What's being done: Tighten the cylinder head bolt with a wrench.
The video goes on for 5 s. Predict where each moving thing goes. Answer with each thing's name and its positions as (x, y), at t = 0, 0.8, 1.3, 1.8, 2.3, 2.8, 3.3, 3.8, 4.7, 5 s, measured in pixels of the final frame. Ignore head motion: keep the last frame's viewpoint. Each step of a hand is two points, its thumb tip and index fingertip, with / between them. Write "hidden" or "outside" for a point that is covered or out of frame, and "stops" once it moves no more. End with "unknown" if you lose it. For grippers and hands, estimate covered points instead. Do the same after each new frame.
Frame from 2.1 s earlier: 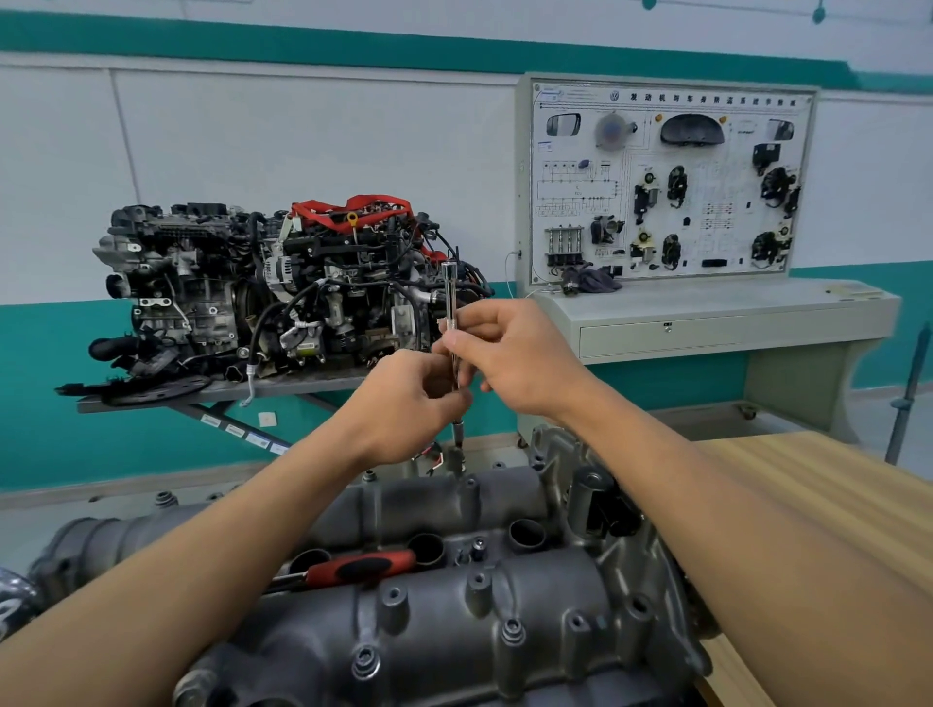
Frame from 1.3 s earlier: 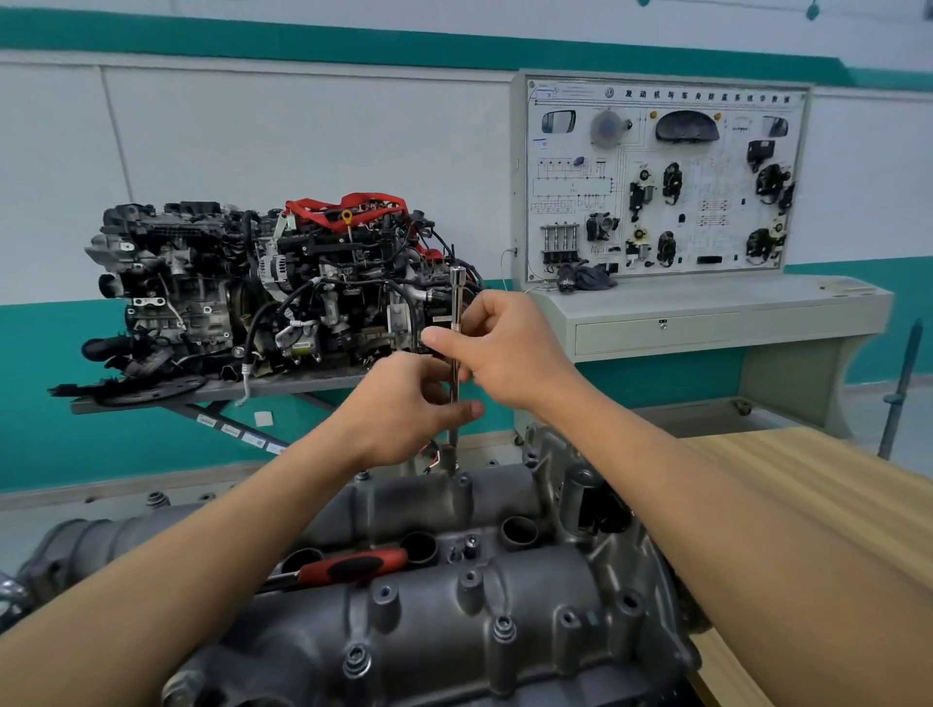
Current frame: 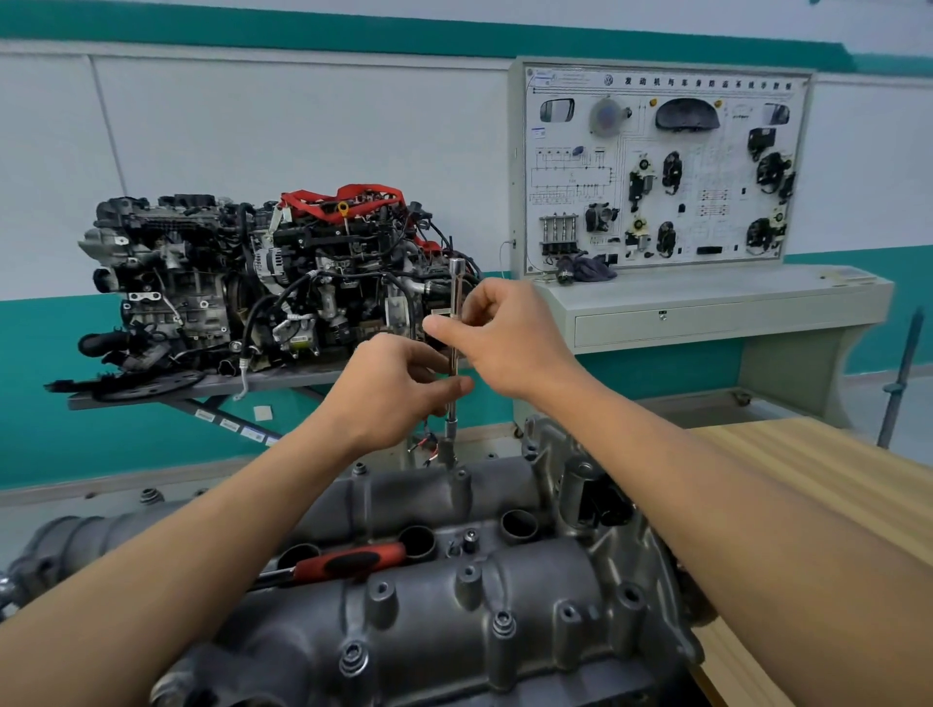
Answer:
ratchet wrench with red handle: (331, 564) (331, 564) (331, 564) (331, 564) (331, 564) (331, 564) (235, 573) (282, 354) (250, 332) (204, 279)
chrome extension bar: (453, 346) (448, 346) (447, 349) (453, 349) (446, 347) (411, 282) (175, 312) outside (5, 403) (43, 393)
bit socket with dark tip: (450, 434) (449, 435) (449, 434) (449, 435) (448, 436) (344, 427) (206, 415) outside outside (25, 548)
left hand: (468, 377)/(454, 379) (458, 383)/(453, 391) (464, 388)/(453, 399) (466, 393)/(448, 404) (454, 397)/(455, 408) (437, 347)/(432, 367) (210, 341)/(204, 306) outside (25, 166)/(78, 352) (74, 232)/outside
right hand: (427, 317)/(458, 323) (413, 330)/(447, 323) (431, 334)/(446, 356) (415, 335)/(458, 353) (437, 335)/(454, 366) (372, 381)/(372, 391) (214, 576)/(220, 562) (102, 241)/(149, 338) (23, 230)/(133, 344) (167, 165)/(264, 269)

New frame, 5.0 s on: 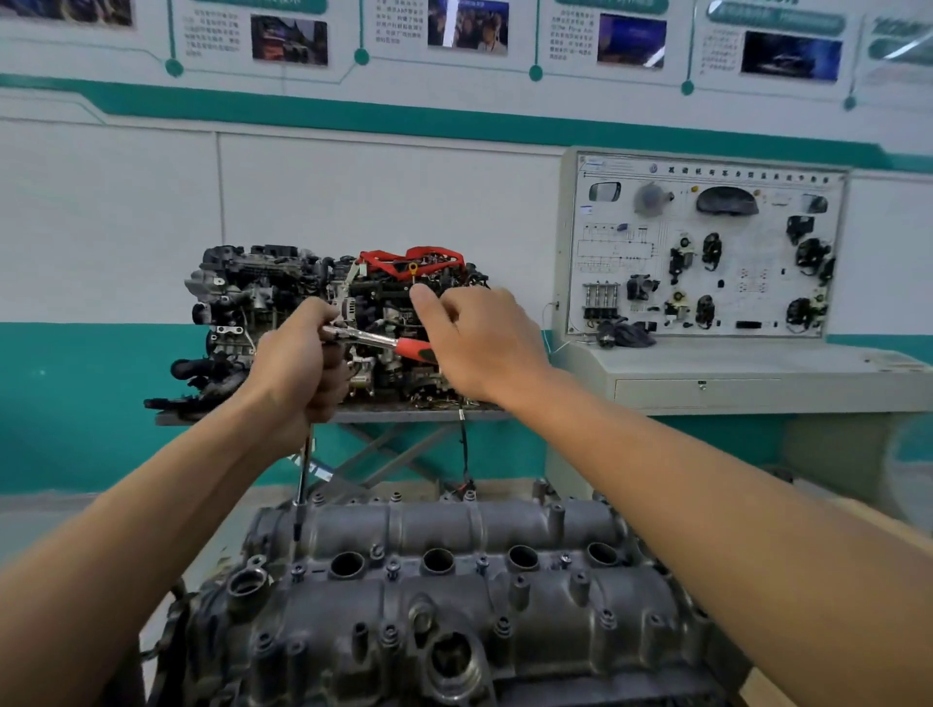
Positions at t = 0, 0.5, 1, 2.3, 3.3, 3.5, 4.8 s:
ratchet wrench with red handle: (405, 347) (406, 309) (391, 320) (361, 334) (384, 226) (439, 284) (462, 328)
chrome extension bar: (313, 415) (329, 395) (318, 399) (321, 403) (314, 314) (367, 385) (394, 401)
bit socket with dark tip: (299, 518) (322, 479) (315, 476) (317, 482) (362, 488) (372, 490) (394, 477)
left hand: (337, 313)/(308, 356) (353, 293)/(322, 332) (329, 308)/(309, 349) (334, 310)/(319, 348) (302, 300)/(333, 377) (334, 273)/(389, 346) (393, 312)/(391, 353)
right hand: (413, 280)/(456, 346) (436, 289)/(432, 333) (427, 297)/(430, 335) (387, 330)/(380, 344) (451, 222)/(434, 236) (502, 266)/(477, 286) (508, 321)/(491, 329)

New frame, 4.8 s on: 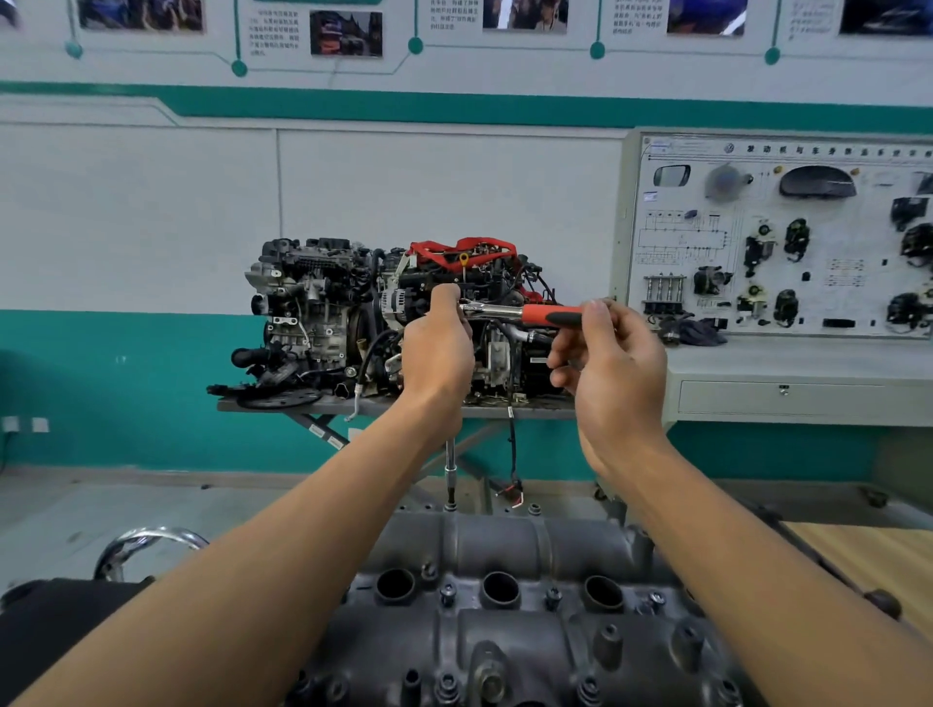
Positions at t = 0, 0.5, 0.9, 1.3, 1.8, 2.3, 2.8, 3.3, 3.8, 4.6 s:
ratchet wrench with red handle: (531, 313) (527, 315) (487, 328) (524, 311) (533, 319) (541, 322) (539, 317) (549, 321) (541, 279) (630, 322)
chrome extension bar: (452, 396) (452, 398) (452, 397) (452, 398) (456, 397) (463, 397) (461, 393) (465, 393) (456, 355) (543, 397)
bit socket with dark tip: (450, 485) (452, 488) (452, 486) (451, 487) (453, 487) hidden hidden hidden hidden (541, 485)
left hand: (453, 295)/(450, 341) (461, 295)/(457, 339) (460, 298)/(491, 334) (462, 297)/(449, 347) (435, 324)/(483, 427) (454, 362)/(452, 435) (453, 370)/(457, 435) (459, 377)/(456, 443) (446, 338)/(454, 407) (550, 296)/(557, 335)
right hand: (591, 305)/(570, 314) (582, 305)/(574, 311) (476, 330)/(500, 336) (577, 306)/(559, 313) (595, 310)/(595, 320) (594, 319)/(581, 319) (597, 309)/(586, 315) (601, 315)/(595, 322) (602, 281)/(592, 284) (690, 316)/(666, 320)

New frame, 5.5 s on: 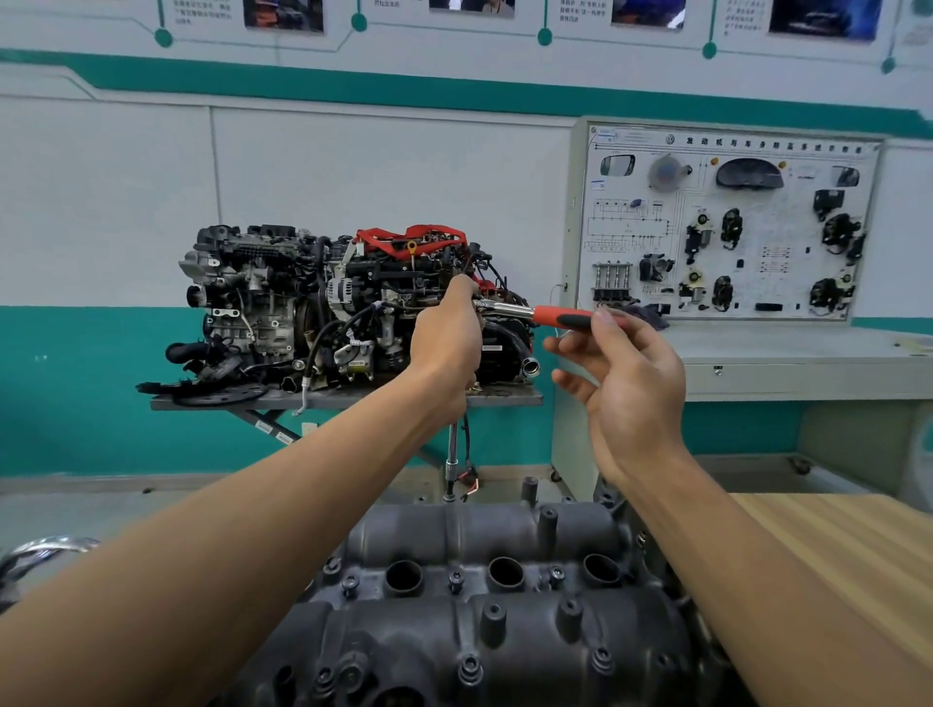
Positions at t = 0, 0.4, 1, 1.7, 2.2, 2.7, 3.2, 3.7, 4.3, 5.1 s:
ratchet wrench with red handle: (545, 315) (523, 314) (529, 318) (532, 319) (538, 315) (563, 280) (650, 300) (638, 323) (641, 327) (640, 332)
chrome extension bar: (456, 388) (460, 390) (453, 395) (455, 394) (456, 395) (482, 380) (548, 373) (545, 393) stops
bit socket with dark tip: (450, 475) (451, 477) (450, 479) (451, 481) (454, 486) (493, 481) (540, 459) (545, 473) stops
left hand: (473, 290)/(468, 326) (476, 289)/(481, 332) (468, 292)/(452, 334) (439, 457)/(458, 460) (459, 473)/(458, 480) (516, 406)/(518, 424) (561, 263)/(563, 322) (550, 293)/(552, 343) stops
right hand: (597, 312)/(579, 313) (552, 318)/(561, 321) (582, 311)/(595, 327) (592, 316)/(598, 326) (597, 310)/(594, 315) (647, 248)/(634, 270) (729, 283)/(718, 300) (701, 307)/(697, 323) (690, 312)/(700, 333) (690, 321)/(711, 349)

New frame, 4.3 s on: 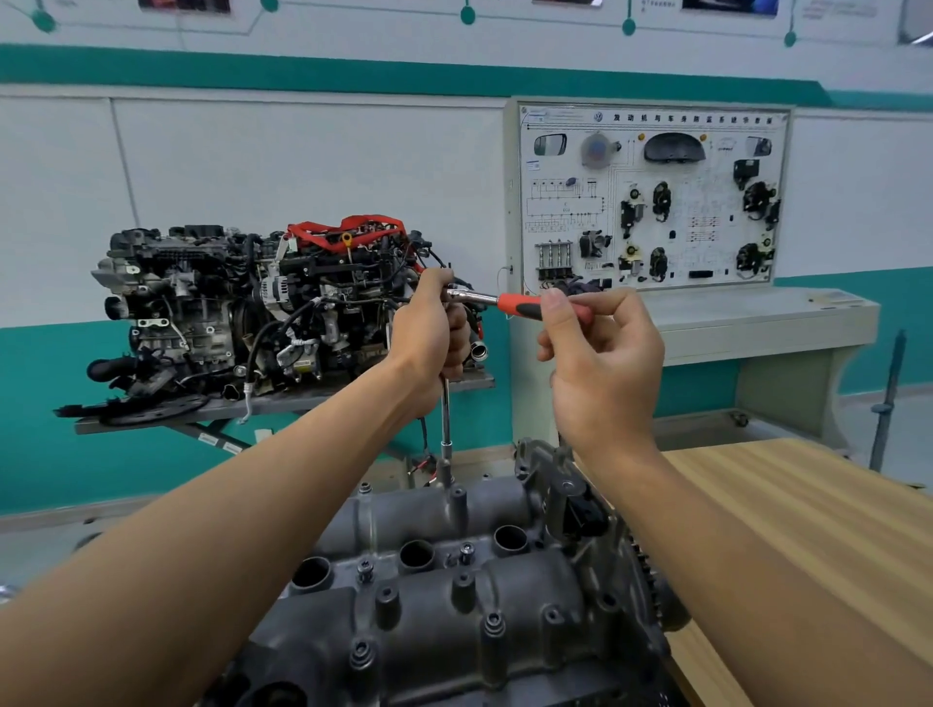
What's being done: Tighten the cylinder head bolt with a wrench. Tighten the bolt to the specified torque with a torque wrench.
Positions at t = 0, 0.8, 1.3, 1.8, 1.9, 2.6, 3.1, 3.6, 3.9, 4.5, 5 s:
ratchet wrench with red handle: (512, 303) (505, 310) (516, 300) (515, 298) (518, 261) outside hidden hidden outside outside outside
chrome extension bar: (445, 376) (443, 379) (444, 376) (443, 380) (429, 318) (760, 423) outside outside outside outside outside
bit socket with dark tip: (446, 453) (444, 455) hidden hidden hidden hidden hidden outside outside outside outside
left hand: (449, 278)/(441, 323) (450, 277)/(440, 324) (453, 447)/(446, 455) (454, 446)/(452, 449) (427, 392)/(435, 387) (680, 409)/(672, 427) outside outside outside outside outside
right hand: (553, 285)/(566, 304) (553, 294)/(571, 319) (568, 283)/(577, 301) (572, 281)/(582, 295) (571, 265)/(577, 279) outside outside outside outside outside outside

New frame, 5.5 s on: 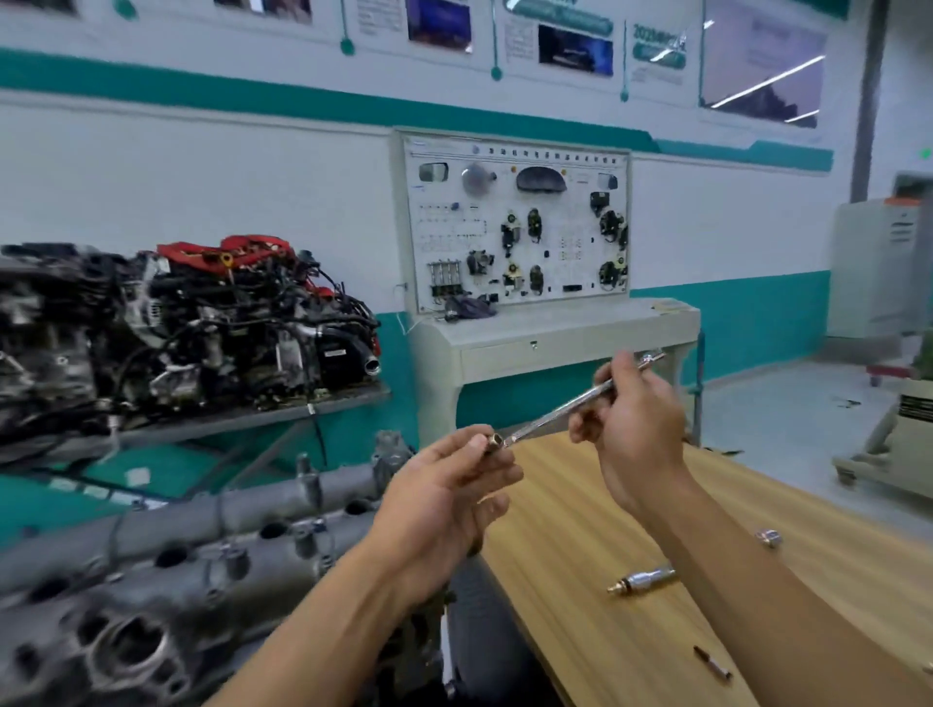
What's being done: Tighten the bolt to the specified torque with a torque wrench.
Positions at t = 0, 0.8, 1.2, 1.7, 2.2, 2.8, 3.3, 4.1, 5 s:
chrome extension bar: (580, 399) (349, 371) (311, 414) (300, 416) (318, 418) (300, 415) (313, 419) (313, 417) (304, 423)
small silver bit socket: (496, 442) (364, 490) (308, 510) (306, 500) stops
left hand: (490, 440)/(500, 431) (320, 450)/(317, 455) (322, 488)/(316, 486) (327, 482)/(326, 468) (328, 451)/(324, 444) (325, 455)/(315, 455) (329, 467)/(319, 466) (319, 465)/(324, 463) (325, 473)/(338, 460)
right hand: (622, 351)/(598, 378) (343, 318)/(348, 362) (280, 372)/(313, 403) (291, 412)/(285, 420) (286, 402)/(324, 411) (282, 399)/(289, 394) (275, 407)/(311, 407) (305, 403)/(296, 417) (293, 405)/(286, 414)

